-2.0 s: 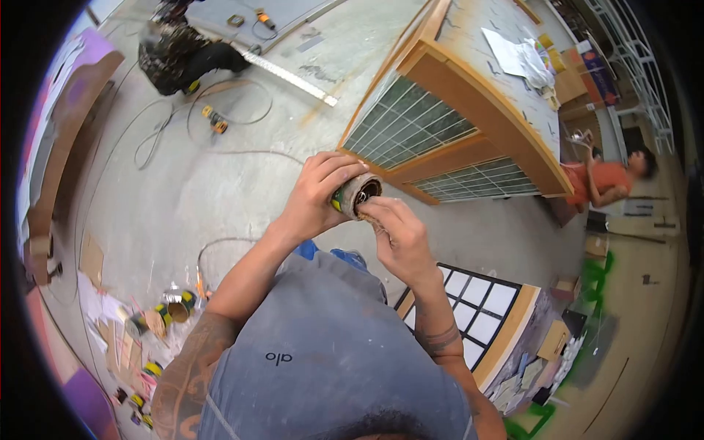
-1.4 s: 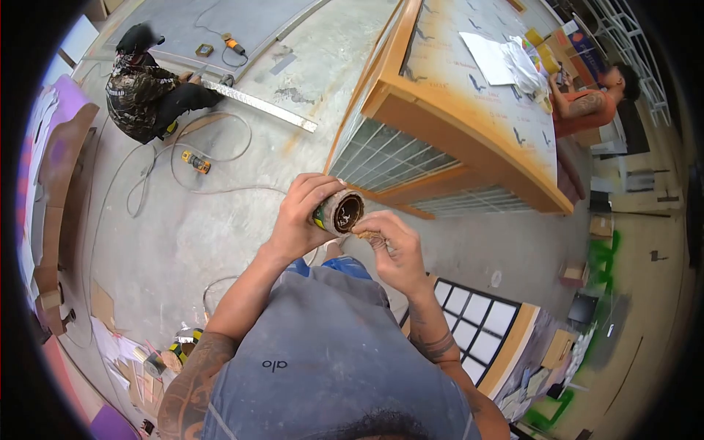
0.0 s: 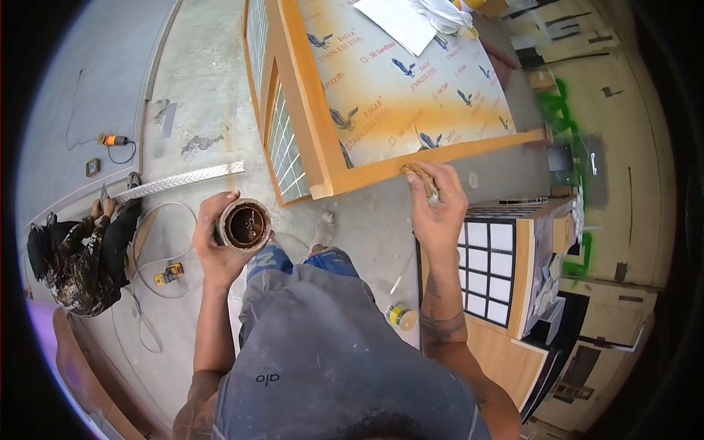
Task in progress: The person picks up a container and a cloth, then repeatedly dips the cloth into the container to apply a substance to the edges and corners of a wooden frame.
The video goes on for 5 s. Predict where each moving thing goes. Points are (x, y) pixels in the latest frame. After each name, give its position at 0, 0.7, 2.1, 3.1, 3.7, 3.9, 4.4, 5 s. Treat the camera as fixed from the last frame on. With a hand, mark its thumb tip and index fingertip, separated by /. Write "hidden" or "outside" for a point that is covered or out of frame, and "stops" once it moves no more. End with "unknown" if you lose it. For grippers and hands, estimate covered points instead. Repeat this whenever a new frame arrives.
small open can of brown stain: (244, 225) (229, 214) (218, 214) (201, 230) (198, 229) (194, 228) (203, 222) (174, 223)
small stained wad of cloth: (422, 180) (446, 173) (510, 153) (546, 140) (536, 143) (535, 148) (538, 140) (499, 158)
left hand: (269, 233)/(233, 198) (254, 224)/(221, 187) (246, 214)/(203, 188) (227, 217)/(187, 211) (224, 216)/(183, 209) (220, 216)/(180, 208) (230, 211)/(187, 197) (202, 215)/(162, 202)
right hand: (412, 176)/(417, 164) (432, 166)/(440, 161) (504, 144)/(506, 147) (545, 136)/(547, 138) (534, 139)/(534, 140) (533, 142)/(533, 143) (535, 136)/(535, 138) (492, 151)/(494, 148)

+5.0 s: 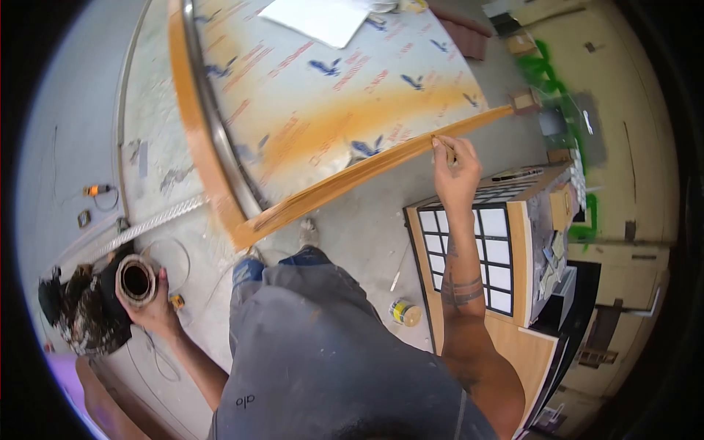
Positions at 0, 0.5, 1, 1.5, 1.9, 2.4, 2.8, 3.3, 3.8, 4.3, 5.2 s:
small open can of brown stain: (136, 280) (134, 280) (135, 284) (135, 283) (134, 283) (135, 285) (136, 285) (143, 285) (147, 287) (162, 287) (164, 280)
small stained wad of cloth: (448, 151) (284, 245) (257, 253) (282, 245) (333, 215) (253, 240) (324, 204) (415, 163) (475, 130) (507, 114) (516, 110)
left hand: (157, 269)/(124, 265) (158, 273)/(120, 266) (157, 277)/(118, 269) (157, 277)/(119, 269) (157, 278)/(118, 269) (157, 279)/(119, 269) (158, 280)/(121, 270) (164, 277)/(126, 268) (165, 275)/(134, 272) (179, 270)/(148, 272) (182, 263)/(150, 266)
right hand: (438, 144)/(441, 139) (282, 239)/(276, 225) (252, 248)/(247, 237) (272, 235)/(268, 223) (319, 204)/(322, 196) (245, 233)/(246, 224) (308, 194)/(315, 187) (400, 153)/(409, 150) (467, 121)/(472, 123) (504, 109)/(505, 111) (512, 105)/(514, 105)

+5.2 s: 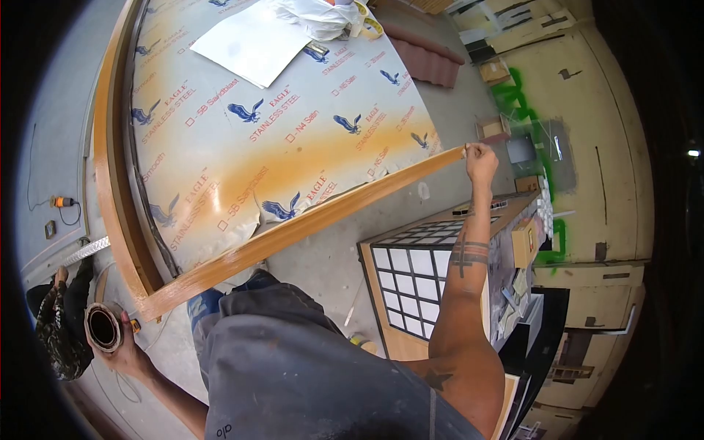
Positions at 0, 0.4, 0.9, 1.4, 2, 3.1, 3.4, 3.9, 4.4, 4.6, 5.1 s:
small open can of brown stain: (103, 328) (100, 321) (91, 319) (88, 324) (83, 321) (81, 321) (81, 320) (84, 319) (87, 317) (89, 321) (105, 344)
small stained wad of cloth: (473, 151) (456, 158) (411, 183) (322, 226) (192, 332) (255, 292) (161, 330) (283, 268) (405, 202) (428, 185) (483, 165)
left hand: (117, 314)/(92, 313) (113, 309)/(88, 307) (103, 309)/(81, 304) (103, 318)/(76, 309) (99, 317)/(72, 306) (98, 320)/(69, 305) (99, 319)/(69, 302) (102, 317)/(70, 301) (102, 309)/(72, 300) (104, 308)/(76, 304) (118, 326)/(90, 329)
right hand: (469, 145)/(471, 145) (452, 154)/(453, 153) (402, 176)/(406, 171) (312, 218)/(316, 211) (184, 321)/(179, 310) (240, 281)/(241, 275) (158, 325)/(155, 319) (268, 256)/(276, 251) (395, 191)/(400, 192) (421, 175)/(424, 176) (487, 159)/(485, 158)

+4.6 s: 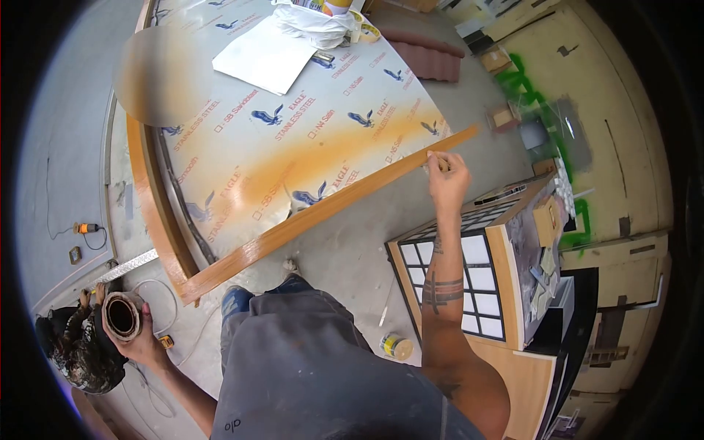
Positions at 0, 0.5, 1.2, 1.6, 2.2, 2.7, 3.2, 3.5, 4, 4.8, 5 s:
small open can of brown stain: (122, 317) (138, 337) (150, 359) (147, 367) (151, 366) (153, 366) (153, 363) (147, 351) (147, 346) stops
small stained wad of cloth: (440, 163) (491, 143) (192, 243) (159, 273) (187, 284) (186, 286) (197, 331) (201, 293) (208, 291) (244, 272) (284, 247)
left hand: (138, 304)/(109, 302) (152, 320)/(122, 324) (163, 340)/(132, 356) (159, 349)/(130, 363) (163, 349)/(134, 363) (165, 349)/(135, 361) (166, 347)/(136, 358) (160, 336)/(128, 345) (162, 332)/(129, 340) stops
right hand: (432, 154)/(435, 155) (493, 138)/(492, 137) (203, 238)/(180, 244) (175, 279)/(155, 286) (202, 276)/(179, 285) (200, 288)/(175, 288) (188, 335)/(195, 310) (193, 293)/(186, 284) (203, 288)/(187, 280) (235, 267)/(224, 259) (273, 241)/(266, 232)

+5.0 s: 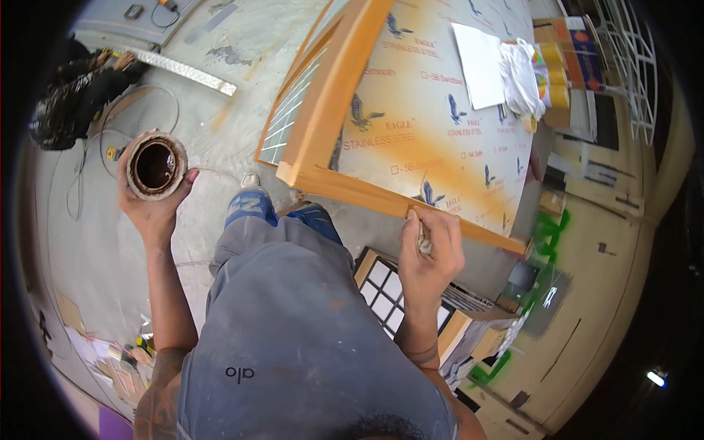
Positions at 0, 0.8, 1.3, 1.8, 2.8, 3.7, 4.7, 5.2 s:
small open can of brown stain: (155, 166) (149, 165) (169, 213) (198, 252) (206, 281) (266, 296) (297, 292) (277, 290)
small stained wad of cloth: (422, 234) (500, 257) (520, 262) (550, 241) (301, 178) (446, 211) (511, 236) (523, 245)
left hand: (191, 170)/(142, 139) (183, 158)/(145, 138) (202, 195)/(162, 189) (233, 234)/(186, 235) (237, 261)/(176, 273) (292, 270)/(240, 292) (313, 266)/(287, 279) (294, 259)/(269, 266)
right hand: (413, 219)/(420, 211) (499, 248)/(502, 245) (521, 256)/(522, 254) (547, 237)/(547, 233) (318, 171)/(308, 170) (459, 209)/(453, 211) (514, 238)/(515, 237) (528, 247)/(526, 246)

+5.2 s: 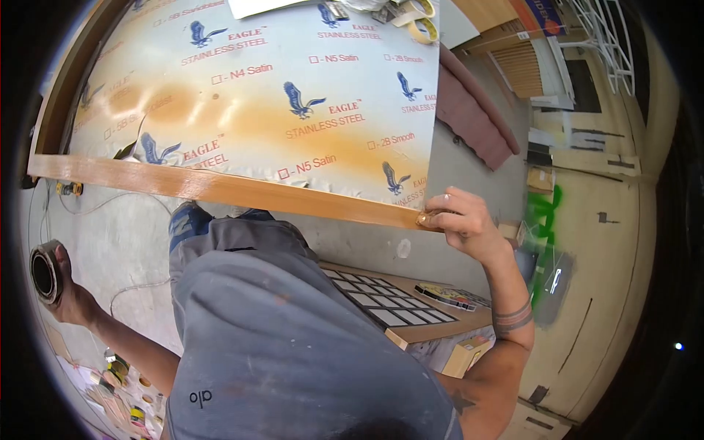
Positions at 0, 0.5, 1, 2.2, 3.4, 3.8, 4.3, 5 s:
small open can of brown stain: (48, 273) (43, 277) (52, 285) (43, 262) (47, 236) stops
small stained wad of cloth: (425, 220) (478, 220) (398, 156) hidden (273, 217) (390, 230) (466, 254) (456, 243)
left hand: (57, 249)/(48, 254) (50, 251)/(42, 254) (63, 266)/(45, 273) (56, 253)/(33, 245) (62, 234)/(37, 215) (50, 228)/(37, 219) (56, 226)/(41, 221) (55, 222)/(40, 217)
right hand: (441, 223)/(429, 221) (488, 223)/(479, 219) (412, 164)/(400, 149) unknown

